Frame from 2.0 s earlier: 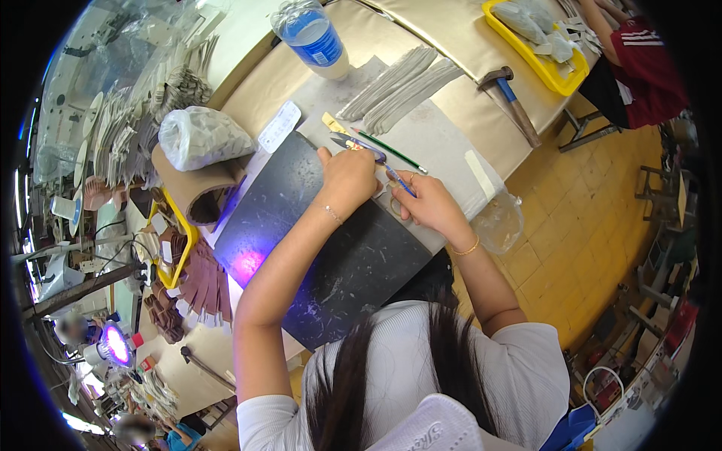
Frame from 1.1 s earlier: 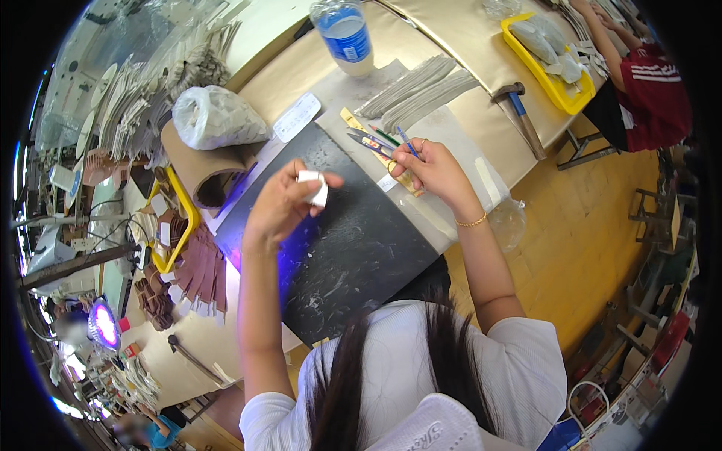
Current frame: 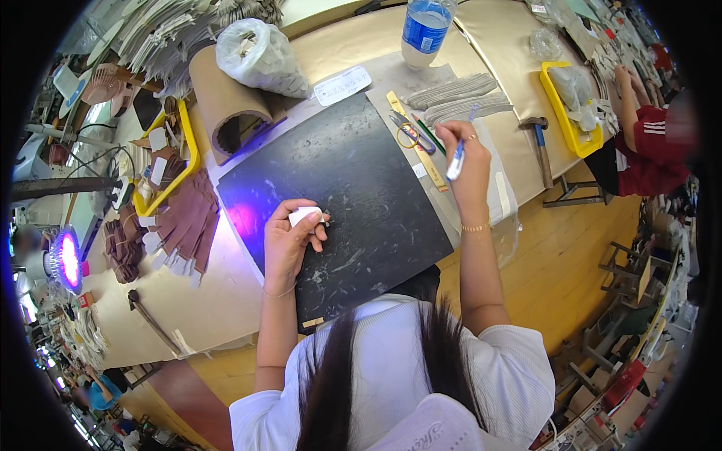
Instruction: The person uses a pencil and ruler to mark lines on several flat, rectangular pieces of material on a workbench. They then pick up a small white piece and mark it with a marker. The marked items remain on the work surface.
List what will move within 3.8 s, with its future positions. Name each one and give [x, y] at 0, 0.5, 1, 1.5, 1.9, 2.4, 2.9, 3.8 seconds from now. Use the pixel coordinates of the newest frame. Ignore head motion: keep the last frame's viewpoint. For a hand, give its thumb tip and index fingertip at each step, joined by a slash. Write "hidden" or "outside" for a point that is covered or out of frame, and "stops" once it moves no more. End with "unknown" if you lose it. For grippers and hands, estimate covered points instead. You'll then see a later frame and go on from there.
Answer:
blue and white marker pen: [459, 152] [420, 127] [414, 114] [210, 119] [186, 140] [445, 162] [441, 157] [448, 163]
stack of small white pieces: [305, 216] [308, 207] [318, 204] [335, 195] [336, 196] [318, 211] [310, 209] [329, 215]
left hand: [310, 212]/[312, 200] [311, 204]/[316, 193] [328, 202]/[326, 190] [343, 194]/[344, 183] [342, 195]/[342, 185] [321, 207]/[320, 200] [310, 205]/[309, 197] [333, 210]/[330, 203]
right hand: [434, 134]/[442, 129] [409, 121]/[413, 118] [398, 107]/[396, 104] [200, 123]/[194, 118] [169, 146]/[176, 136] [429, 148]/[434, 133] [434, 145]/[432, 138] [432, 156]/[442, 143]

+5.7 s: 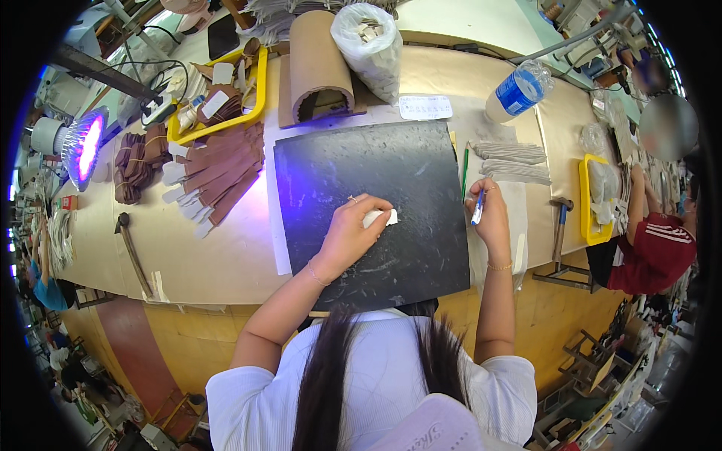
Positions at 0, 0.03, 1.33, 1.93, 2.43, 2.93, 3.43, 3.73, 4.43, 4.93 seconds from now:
blue and white marker pen: [479, 203] [481, 203] [432, 185] [428, 191] [427, 189] [399, 199] [413, 140] [424, 111] [417, 184] [403, 185]
stack of small white pieces: [380, 218] [380, 217] hidden hidden hidden [346, 219] [351, 218] [347, 208] hidden hidden
small white square piece: hidden hidden [385, 201] [382, 203] [381, 202] [382, 202] [399, 134] [412, 105] [427, 93] [427, 93]
left hand: [388, 214]/[388, 208] [388, 214]/[388, 207] [365, 226]/[375, 207] [366, 233]/[381, 216] [366, 233]/[381, 215] [353, 215]/[359, 195] [359, 213]/[364, 205] [357, 201]/[359, 186] [355, 230]/[358, 208] [359, 232]/[364, 214]
right hand: [469, 203]/[474, 192] [472, 201]/[476, 191] [392, 177]/[414, 189] [391, 188]/[411, 194] [391, 186]/[411, 192] [382, 207]/[375, 175] [390, 142]/[399, 127] [407, 99]/[413, 99] [367, 185]/[394, 193] [365, 186]/[385, 191]

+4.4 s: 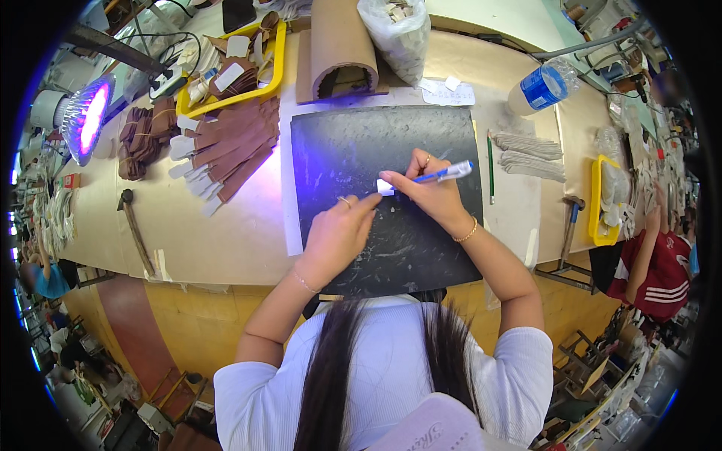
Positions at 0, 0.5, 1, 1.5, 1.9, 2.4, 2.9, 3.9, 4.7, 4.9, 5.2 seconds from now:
blue and white marker pen: [438, 175] [423, 174] [426, 173] [428, 184] [440, 137] [465, 109] [419, 156] [413, 163] [445, 132] [460, 108] [468, 109]
stack of small white pieces: hidden hidden hidden [367, 215] [344, 204] [352, 202] hidden hidden hidden hidden hidden
small white square piece: [385, 187] [383, 188] [386, 187] [387, 188] [420, 137] [428, 116] [438, 92] [438, 92] hidden hidden hidden
small white square piece: hidden hidden hidden hidden hidden [366, 197] [377, 184] [376, 185] [424, 123] [442, 97] hidden
small white square piece: hidden hidden hidden [369, 238] [369, 238] [369, 238] [369, 238] [369, 238] [368, 235] [371, 237] [387, 199]
left hand: [371, 217]/[375, 195] [374, 219]/[381, 202] [376, 218]/[381, 202] [377, 216]/[372, 201] [351, 198]/[354, 188] [359, 197]/[361, 188] [361, 205]/[365, 187] [363, 217]/[372, 199] [368, 241]/[362, 226] [372, 241]/[365, 231] [386, 202]/[380, 190]
right hand: [387, 172]/[414, 182] [384, 173]/[404, 180] [387, 167]/[408, 176] [383, 171]/[388, 150] [412, 129]/[427, 107] [435, 84]/[443, 76] [373, 164]/[398, 174] [374, 165]/[397, 174] [416, 118]/[428, 105] [436, 88]/[443, 94] [442, 79]/[446, 81]

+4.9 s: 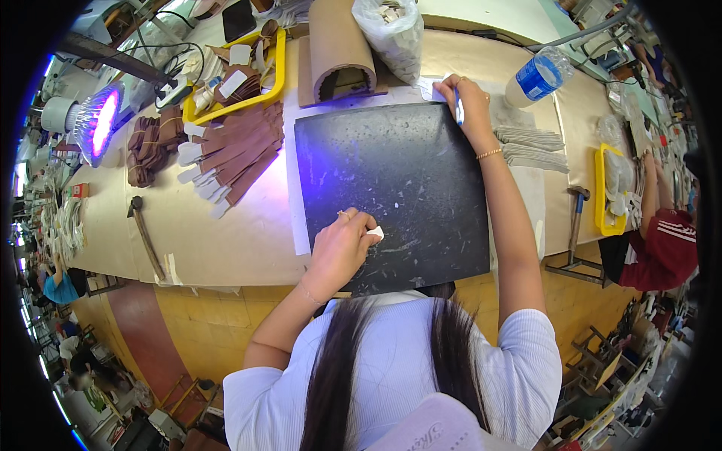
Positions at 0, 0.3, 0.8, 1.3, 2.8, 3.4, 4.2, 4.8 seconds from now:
blue and white marker pen: [458, 104] [464, 103] [429, 182] [430, 186] [455, 93] [446, 184] [421, 211] [418, 170]
stack of small white pieces: hidden hidden hidden hidden [372, 200] [358, 220] [359, 227] hidden
small white square piece: [376, 233] [389, 195] [389, 198] [390, 198] [441, 86] hidden hidden hidden
left hand: [378, 238]/[370, 228] [389, 198]/[383, 187] [378, 226]/[386, 209] [380, 226]/[387, 209] [385, 199]/[386, 188] [375, 218]/[371, 203] [376, 222]/[374, 205] [379, 231]/[385, 207]
right hand: [432, 85]/[440, 91] [437, 75]/[441, 77] [385, 182]/[406, 191] [390, 180]/[409, 191] [433, 76]/[439, 78] [395, 186]/[417, 192] [405, 203]/[396, 193] [378, 179]/[405, 186]

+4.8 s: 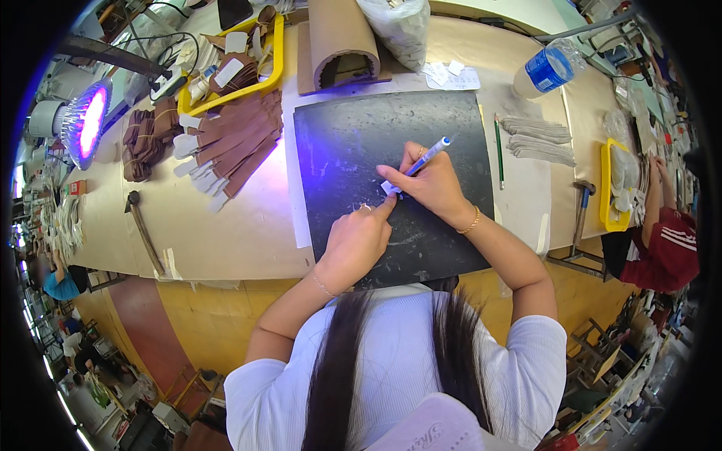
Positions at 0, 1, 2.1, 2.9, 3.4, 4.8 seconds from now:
blue and white marker pen: [423, 160] [425, 166] [455, 77] [431, 171] [432, 181] [444, 111]
stack of small white pieces: hidden hidden [381, 189] hidden hidden [371, 212]
small white square piece: [390, 187] [389, 188] [442, 74] hidden hidden hidden
small white square piece: hidden hidden [393, 186] [390, 192] [389, 190] [426, 105]
left hand: [382, 223]/[388, 197] [384, 219]/[389, 201] [388, 188]/[389, 180] [369, 229]/[386, 202] [368, 230]/[387, 201] [377, 207]/[383, 187]
right hand: [382, 170]/[409, 177] [389, 168]/[411, 176] [434, 65]/[442, 66] [387, 175]/[412, 183] [391, 177]/[413, 186] [419, 107]/[429, 91]

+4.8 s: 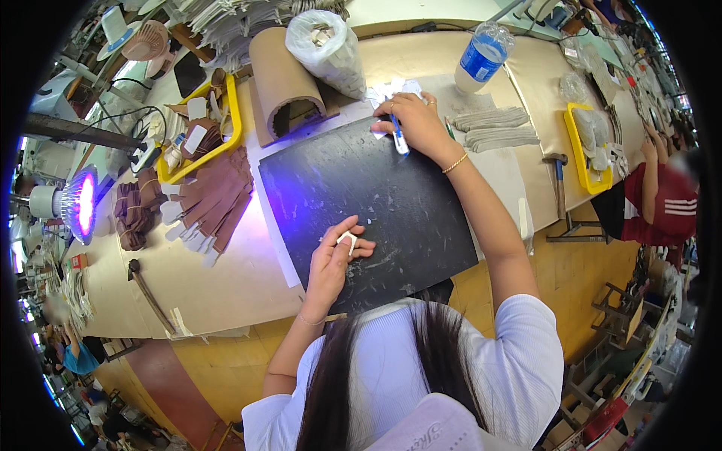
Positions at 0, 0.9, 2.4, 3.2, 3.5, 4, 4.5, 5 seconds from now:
blue and white marker pen: [397, 130] [413, 189] [398, 205] [404, 105] [412, 92] [409, 189] [387, 197] [389, 190]
small white square piece: hidden [363, 221] [357, 227] [387, 97] hidden hidden hidden hidden
small white square piece: hidden hidden hidden [349, 205] [350, 202] [367, 218] stops
left hand: [351, 235]/[355, 216] [356, 225]/[357, 209] [349, 256]/[355, 231] [335, 206]/[332, 194] [341, 209]/[339, 194] [371, 248]/[372, 228] stops
right hand: [372, 132]/[379, 114] [363, 203]/[386, 201] [351, 198]/[360, 188] [387, 90]/[390, 92] [389, 74]/[391, 69] [365, 201]/[386, 201] [358, 207]/[379, 206] [360, 206]/[377, 204]

